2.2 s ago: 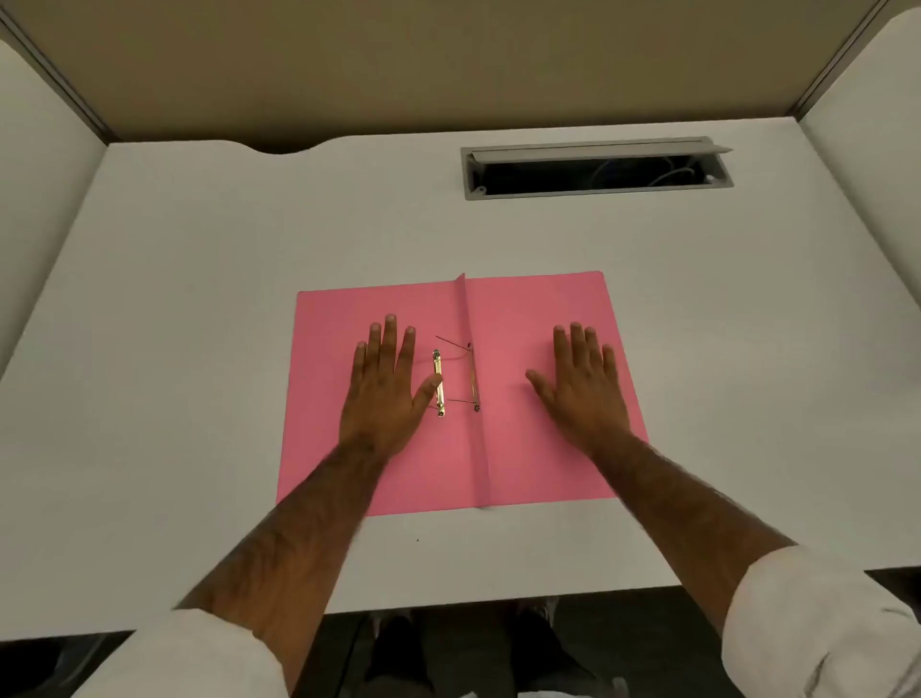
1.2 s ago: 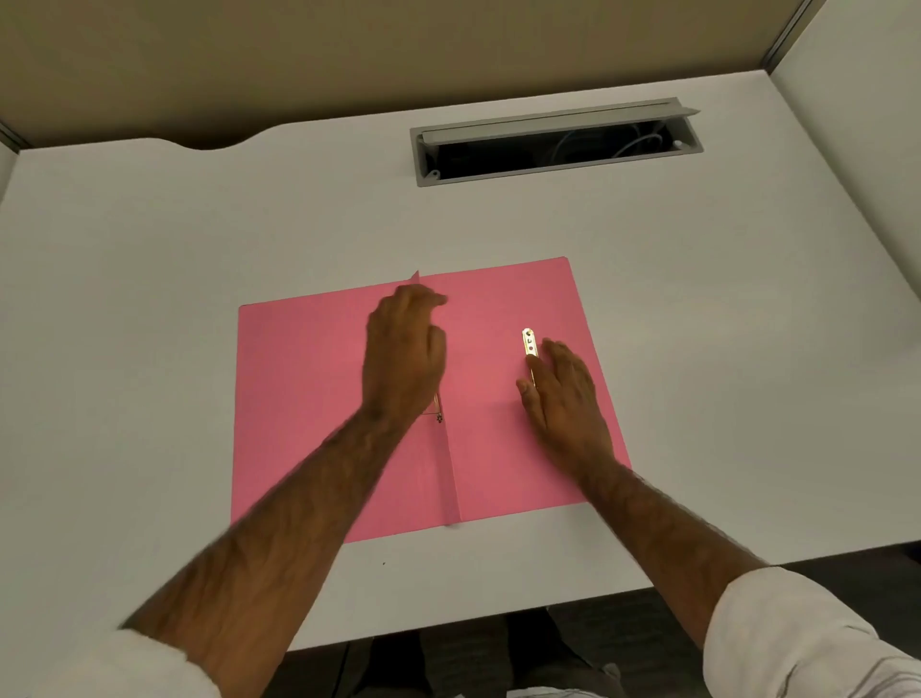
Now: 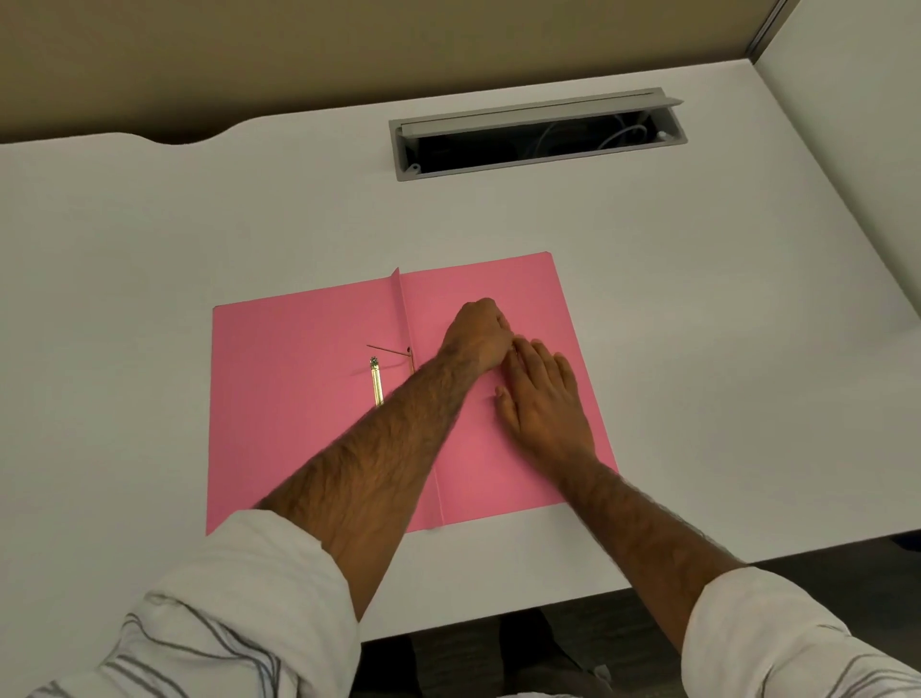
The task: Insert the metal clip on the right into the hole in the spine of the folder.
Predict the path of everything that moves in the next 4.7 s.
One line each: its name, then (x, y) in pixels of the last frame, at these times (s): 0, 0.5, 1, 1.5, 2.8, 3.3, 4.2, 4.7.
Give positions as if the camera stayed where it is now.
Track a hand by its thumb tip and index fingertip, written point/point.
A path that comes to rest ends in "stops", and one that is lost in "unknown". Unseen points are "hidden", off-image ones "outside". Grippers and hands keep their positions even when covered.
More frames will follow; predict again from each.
gold metal clip bar: (481, 350) (459, 352) (356, 373) (364, 368) (376, 362) (380, 362) stops
left hand: (502, 330)/(504, 332) (451, 321)/(448, 315) (358, 343)/(359, 342) (367, 342)/(370, 342) (372, 328)/(374, 329) (372, 332)/(375, 331) (374, 331)/(378, 329) (378, 328)/(382, 326)
right hand: (501, 387)/(512, 346) (464, 368)/(467, 346) (378, 362)/(380, 351) (391, 348)/(397, 340) (398, 344)/(389, 340) (399, 339)/(390, 331) (407, 337)/(394, 326) (408, 338)/(393, 328)

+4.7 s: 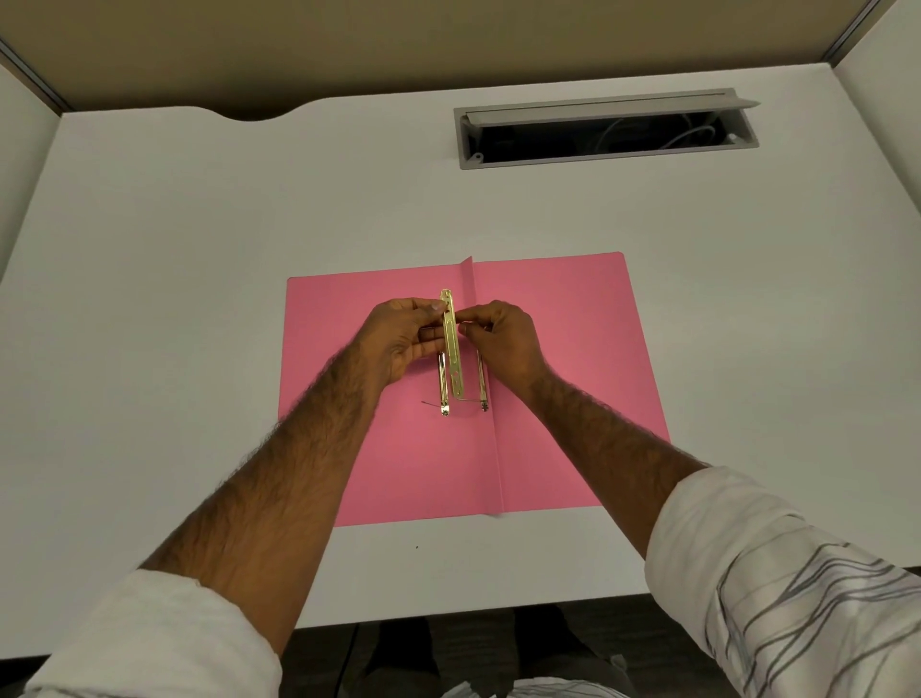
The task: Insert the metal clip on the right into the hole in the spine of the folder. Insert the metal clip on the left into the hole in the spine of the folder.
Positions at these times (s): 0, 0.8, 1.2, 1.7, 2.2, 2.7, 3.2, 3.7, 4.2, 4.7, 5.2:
gold metal clip bar: (453, 344) (466, 349) (467, 349) (482, 362) (463, 360) (460, 361) (461, 357) (463, 353) (474, 371) (478, 366) (470, 366)
left hand: (442, 313)/(446, 312) (452, 323)/(455, 317) (459, 335)/(459, 329) (455, 349)/(461, 344) (469, 424)/(465, 395) (465, 402)/(459, 390) (465, 395)/(461, 380) (469, 388)/(462, 373) (456, 400)/(450, 377) (479, 404)/(466, 409) (458, 406)/(455, 407)
right hand: (470, 325)/(456, 314) (471, 323)/(462, 313) (483, 355)/(473, 343) (491, 391)/(487, 379) (469, 394)/(469, 388) (477, 390)/(464, 390) (470, 399)/(462, 395) (474, 388)/(468, 384) (477, 387)/(465, 374) (483, 385)/(471, 370) (484, 384)/(473, 366)

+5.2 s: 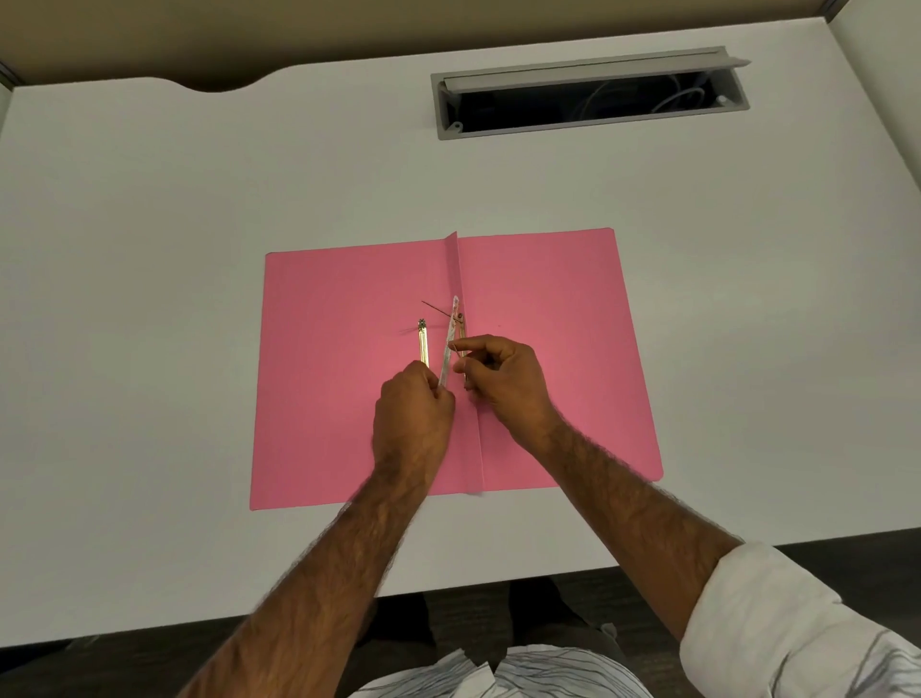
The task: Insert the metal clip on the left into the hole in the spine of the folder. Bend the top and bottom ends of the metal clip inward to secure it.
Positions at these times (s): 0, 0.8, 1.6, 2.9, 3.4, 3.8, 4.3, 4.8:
gold metal clip bar: (449, 345) (445, 334) (455, 336) (472, 351) stops
left hand: (438, 386)/(435, 388) (427, 375)/(424, 377) (467, 379)/(460, 375) (478, 391)/(461, 294) (482, 397)/(462, 296) (481, 398)/(463, 299) (480, 396)/(475, 317) (480, 397)/(474, 318)
right hand: (463, 363)/(453, 345) (448, 367)/(439, 363) (460, 352)/(469, 322) (479, 347)/(470, 329) (468, 317)/(468, 303) (478, 307)/(481, 307) (479, 300)/(473, 302) (466, 300)/(474, 295)

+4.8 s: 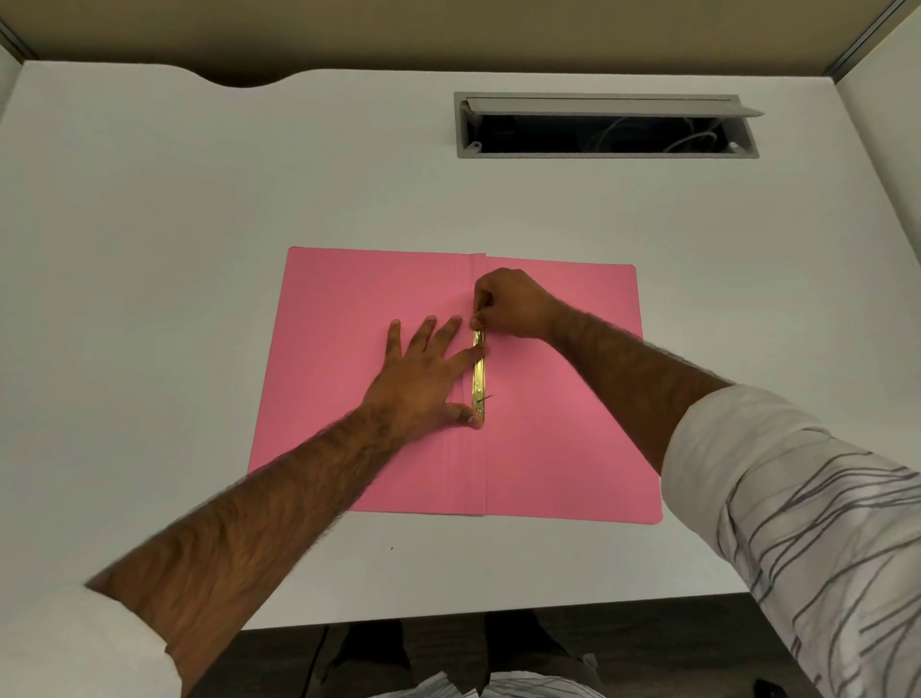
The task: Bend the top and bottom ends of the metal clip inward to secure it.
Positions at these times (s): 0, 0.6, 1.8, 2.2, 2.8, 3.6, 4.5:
gold metal clip bar: (479, 373) (479, 373) (480, 374) (480, 374) (480, 373) (479, 374) (484, 349)
left hand: (481, 419)/(482, 339) (478, 420)/(481, 339) (475, 421)/(480, 340) (474, 421)/(479, 340) (472, 408)/(480, 338) (470, 394)/(479, 337) (436, 337)/(446, 304)
right hand: (474, 320)/(483, 315) (492, 317)/(493, 301) (498, 410)/(493, 405) (494, 416)/(487, 413) (478, 429)/(476, 421) (483, 439)/(486, 431) (481, 392)/(481, 360)

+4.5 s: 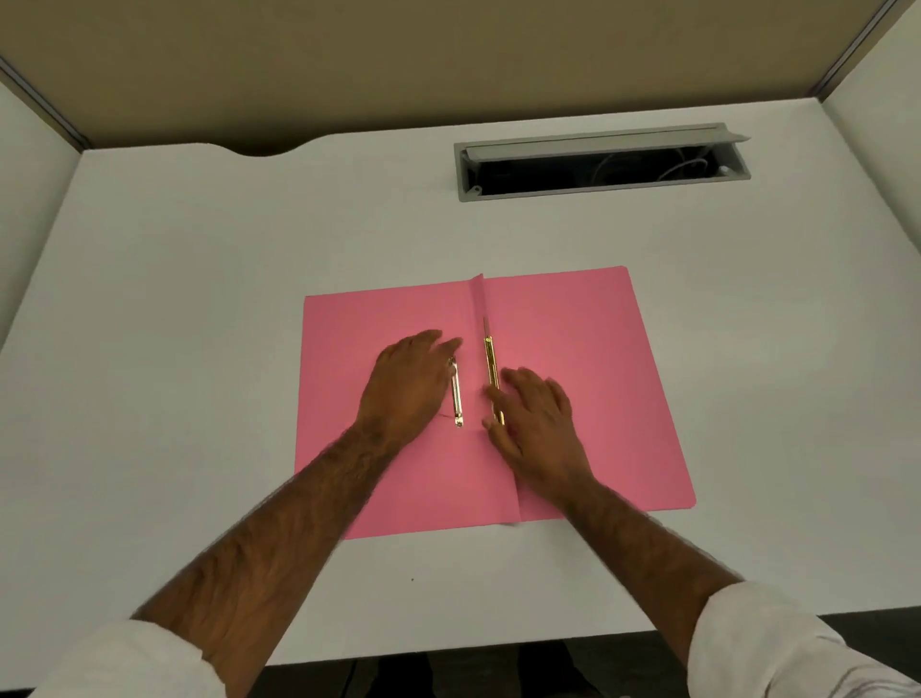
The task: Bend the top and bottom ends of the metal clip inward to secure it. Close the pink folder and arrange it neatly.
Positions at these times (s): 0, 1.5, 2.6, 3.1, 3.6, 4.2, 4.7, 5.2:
pink folder: (484, 399) (482, 393) (598, 369) (570, 389) (568, 384) (427, 252) (352, 201) (368, 199)
left hand: (446, 369)/(454, 337) (200, 231)/(302, 270) (605, 396)/(575, 334) (557, 406)/(525, 353) (504, 388)/(489, 371) (344, 248)/(334, 228) (296, 220)/(304, 208) (331, 227)/(314, 211)
right hand: (490, 419)/(489, 388) (501, 386)/(504, 350) (670, 343)/(636, 342) (625, 396)/(654, 355) (605, 413)/(632, 363) (525, 299)/(527, 260) (431, 220)/(431, 199) (429, 219)/(435, 206)

